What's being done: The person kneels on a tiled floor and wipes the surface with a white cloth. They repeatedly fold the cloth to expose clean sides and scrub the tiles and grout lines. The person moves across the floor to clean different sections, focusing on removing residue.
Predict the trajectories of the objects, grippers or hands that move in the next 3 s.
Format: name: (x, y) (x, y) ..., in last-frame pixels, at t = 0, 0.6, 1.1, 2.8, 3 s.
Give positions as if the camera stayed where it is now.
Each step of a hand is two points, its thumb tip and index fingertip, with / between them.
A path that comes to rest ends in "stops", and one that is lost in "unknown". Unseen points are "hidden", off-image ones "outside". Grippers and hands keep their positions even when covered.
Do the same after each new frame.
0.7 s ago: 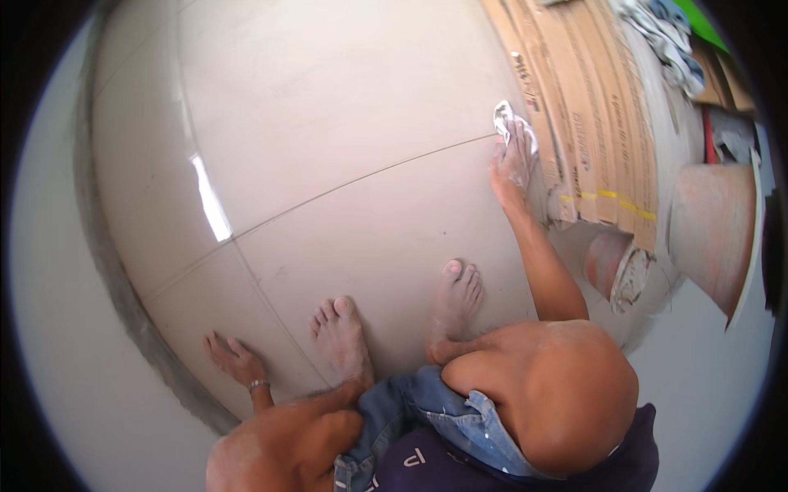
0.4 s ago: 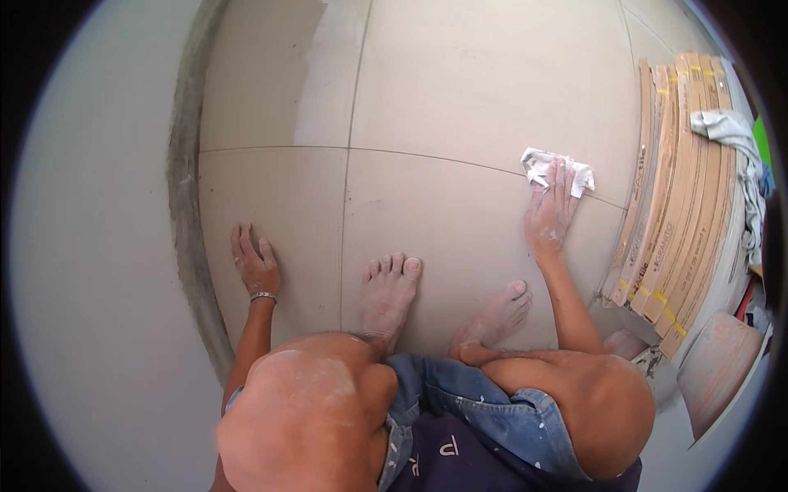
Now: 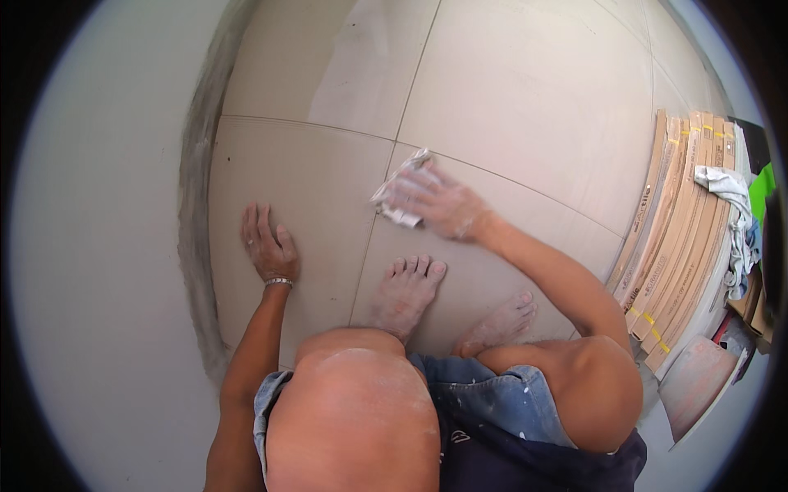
white cloth: (401, 189) (381, 218) (364, 217) (441, 153) (380, 276)
right hand: (422, 208)/(396, 185) (406, 240)/(380, 218) (389, 227)/(350, 220) (438, 189)/(416, 159) (410, 302)/(376, 294)

